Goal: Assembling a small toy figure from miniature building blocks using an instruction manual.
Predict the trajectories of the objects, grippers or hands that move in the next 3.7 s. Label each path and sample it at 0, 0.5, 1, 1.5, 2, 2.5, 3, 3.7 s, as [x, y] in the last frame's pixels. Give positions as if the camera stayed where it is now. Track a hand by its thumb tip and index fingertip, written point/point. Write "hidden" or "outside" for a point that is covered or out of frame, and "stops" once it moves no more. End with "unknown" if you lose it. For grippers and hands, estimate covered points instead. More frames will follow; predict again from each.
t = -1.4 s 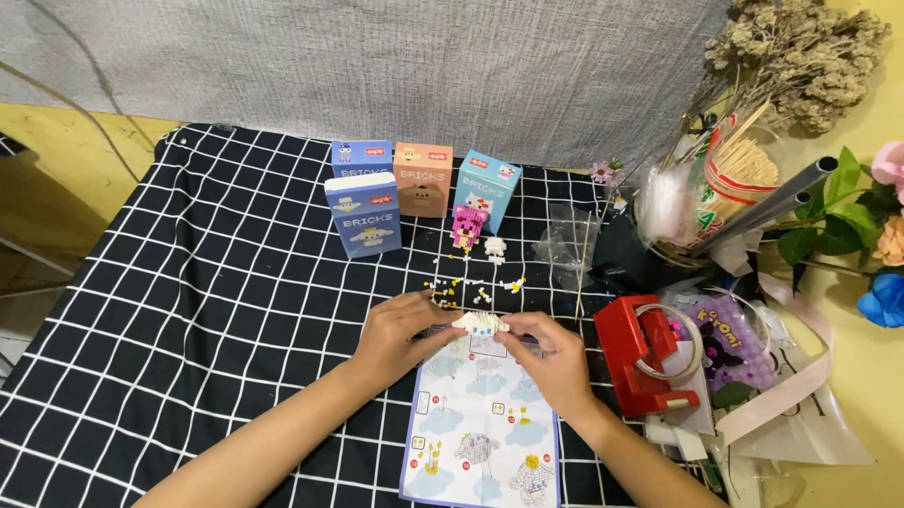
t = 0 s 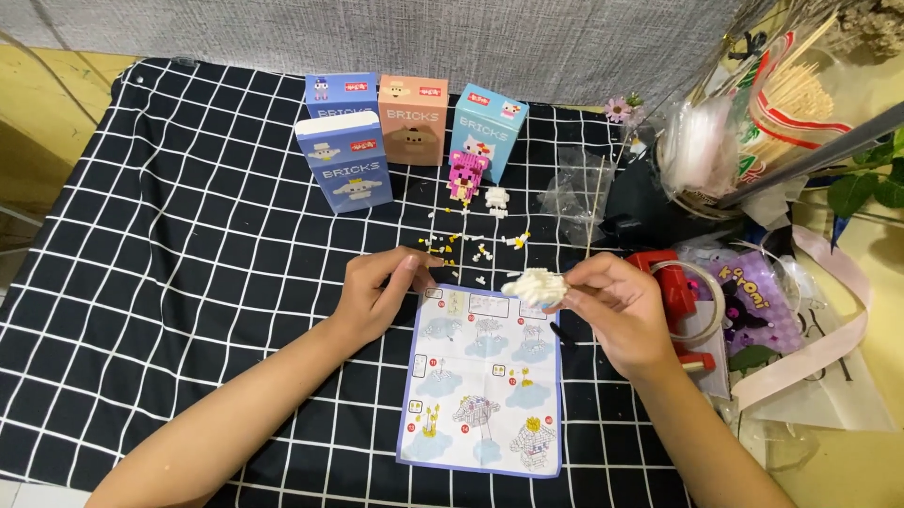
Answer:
white brick figure head with blue eyes: [535, 289] [559, 274] [518, 295] [498, 302] [484, 317] [489, 322] stops
left hand: [414, 256]/[439, 262] [411, 258]/[439, 262] [404, 265]/[442, 265] [436, 286]/[462, 279] [468, 329]/[476, 298] [470, 333]/[479, 311] [472, 331]/[475, 315] [473, 349]/[474, 289]
right hand: [565, 297]/[568, 279] [576, 296]/[574, 283] [554, 315]/[552, 301] [533, 315]/[523, 296] [517, 328]/[505, 318] [521, 333]/[511, 328] [520, 334]/[516, 336] [541, 335]/[533, 317]

